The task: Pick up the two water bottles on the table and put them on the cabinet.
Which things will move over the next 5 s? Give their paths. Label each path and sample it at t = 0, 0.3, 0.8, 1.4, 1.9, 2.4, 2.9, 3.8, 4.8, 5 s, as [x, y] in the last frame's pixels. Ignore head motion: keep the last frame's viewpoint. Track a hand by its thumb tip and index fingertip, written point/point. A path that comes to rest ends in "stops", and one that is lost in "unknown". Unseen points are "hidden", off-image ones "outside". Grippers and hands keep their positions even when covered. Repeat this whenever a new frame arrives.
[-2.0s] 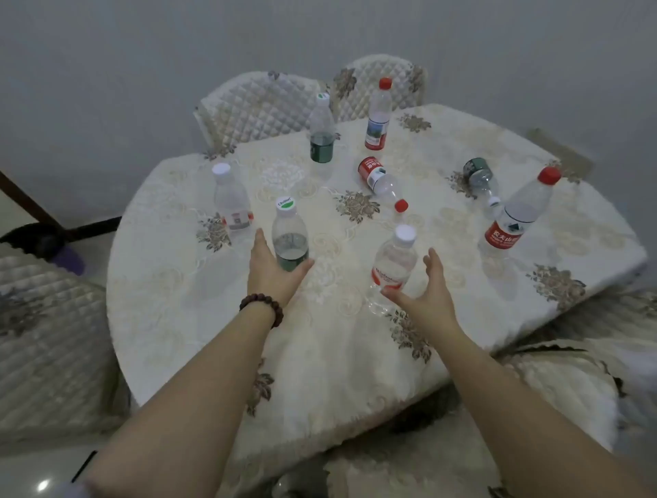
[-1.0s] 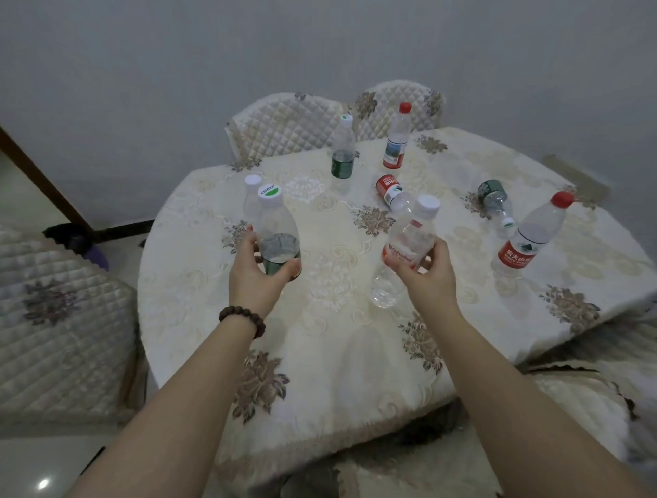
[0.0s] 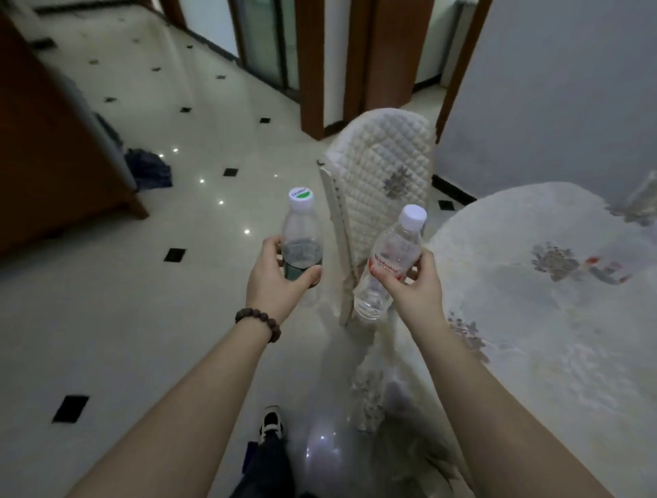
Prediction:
green-label water bottle with white cap: [302, 246] [145, 270] outside outside outside outside outside outside outside outside
white-capped Wahaha water bottle: [391, 261] [251, 250] outside outside outside outside outside outside outside outside
left hand: [322, 268]/[293, 243] [172, 283]/[130, 268] outside outside outside outside outside outside outside outside
right hand: [372, 266]/[398, 249] [236, 266]/[257, 245] outside outside outside outside outside outside outside outside

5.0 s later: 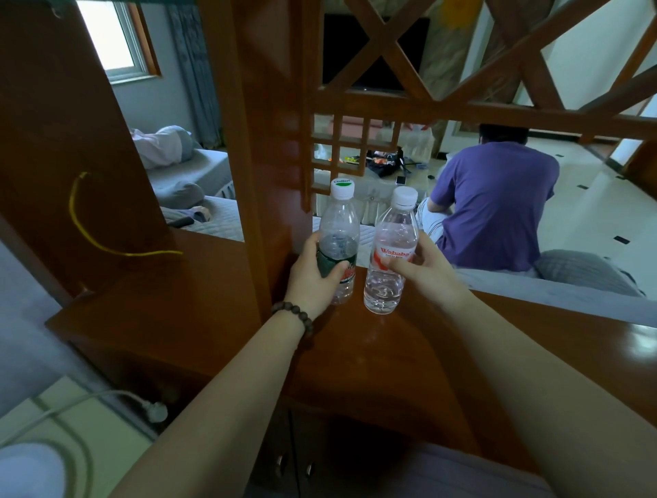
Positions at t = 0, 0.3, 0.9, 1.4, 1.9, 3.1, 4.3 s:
left hand: [346, 261]/[327, 229] [353, 262]/[316, 224] [363, 318]/[336, 279] [470, 444]/[453, 376] outside unknown
right hand: [382, 262]/[391, 235] [380, 264]/[398, 230] [410, 313]/[433, 280] [536, 475]/[567, 442] unknown

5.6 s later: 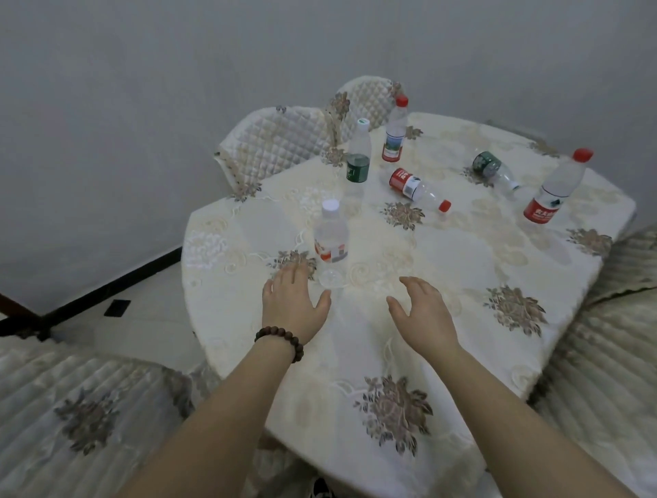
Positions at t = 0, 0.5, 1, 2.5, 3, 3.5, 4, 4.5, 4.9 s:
white-capped clear bottle with red-and-white label: [331, 244] [331, 244] [393, 216] [464, 187] [451, 190] [455, 228] outside hidden hidden
red-capped water bottle with red label: [552, 192] [552, 192] [552, 192] [557, 181] [532, 200] [542, 261] outside hidden hidden
left hand: [325, 286]/[303, 258] [350, 258]/[307, 231] [412, 233]/[388, 212] [487, 199]/[466, 182] [476, 201]/[447, 183] [472, 254]/[450, 223] outside unknown
right hand: [391, 296]/[402, 276] [405, 274]/[413, 256] [462, 260]/[468, 243] [544, 186]/[567, 175] [516, 207]/[543, 191] [513, 266]/[560, 253] outside unknown

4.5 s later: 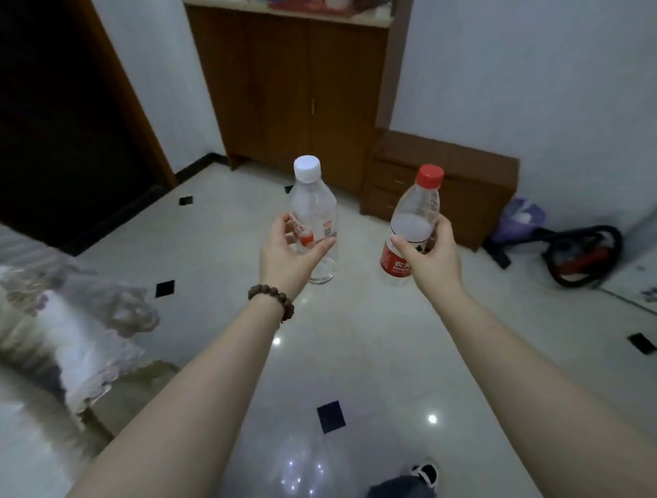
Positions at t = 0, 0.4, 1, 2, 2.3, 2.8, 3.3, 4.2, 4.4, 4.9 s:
white-capped clear bottle with red-and-white label: [313, 219] [533, 195] outside outside outside outside outside outside outside outside
red-capped water bottle with red label: [413, 224] [624, 232] outside outside outside outside outside outside outside outside
left hand: [334, 238]/[301, 214] [552, 213]/[527, 188] outside outside outside outside outside outside outside outside
right hand: [393, 236]/[422, 210] [607, 234]/[638, 223] outside outside outside outside outside outside outside outside

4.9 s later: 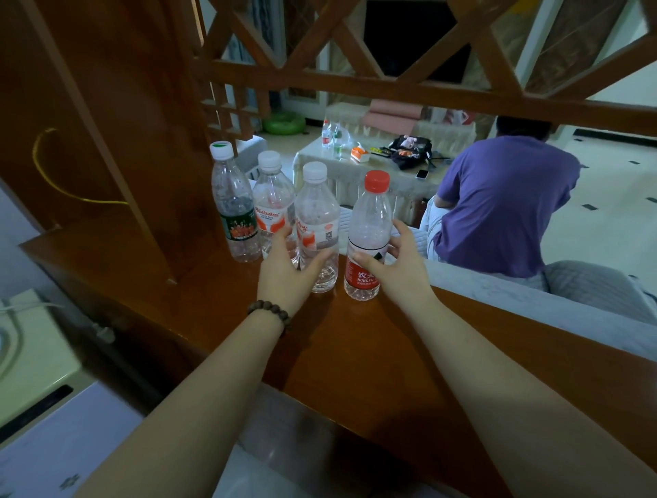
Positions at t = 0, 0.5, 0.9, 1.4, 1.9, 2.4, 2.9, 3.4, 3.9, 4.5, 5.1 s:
left hand: [332, 249]/[296, 223] [366, 305]/[338, 269] [463, 381]/[442, 319] outside unknown
right hand: [354, 253]/[393, 218] [404, 302]/[428, 271] [492, 386]/[527, 354] outside unknown

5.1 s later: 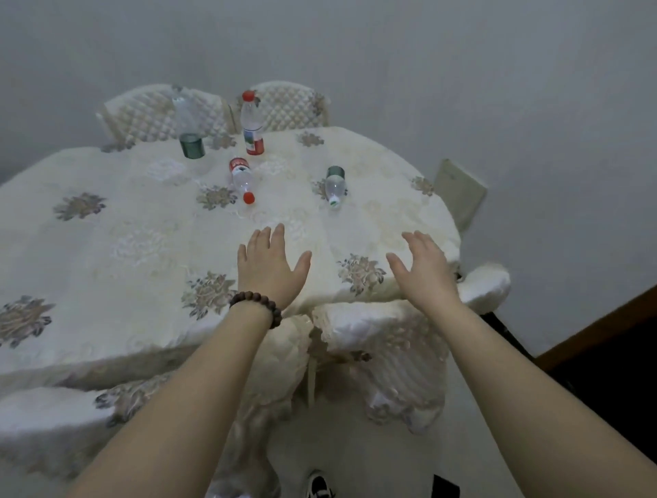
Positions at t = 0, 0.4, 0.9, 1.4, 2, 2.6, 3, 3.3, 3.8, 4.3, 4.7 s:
green-label water bottle with white cap: [335, 185] [335, 185] [335, 185] [329, 192] [320, 170] [319, 170] [321, 174] [315, 168] [298, 158] [222, 227] outside
red-capped water bottle with red label: [242, 179] [242, 179] [242, 179] [242, 179] [242, 179] [245, 183] [253, 189] [245, 178] [226, 166] [116, 282] outside
left hand: [305, 249]/[278, 223] [282, 210]/[253, 195] [297, 198]/[270, 186] [285, 200]/[260, 187] [238, 180]/[227, 163] [236, 186]/[247, 163] [244, 192]/[242, 177] [248, 187]/[237, 177] [243, 180]/[218, 175] [166, 281]/[108, 303] outside
right hand: [391, 252]/[405, 231] [368, 203]/[374, 188] [355, 188]/[345, 166] [335, 187]/[321, 174] [324, 182]/[325, 160] [317, 181]/[324, 159] [318, 187]/[327, 166] [309, 185]/[317, 173] [289, 172]/[299, 167] [212, 245]/[217, 230] outside

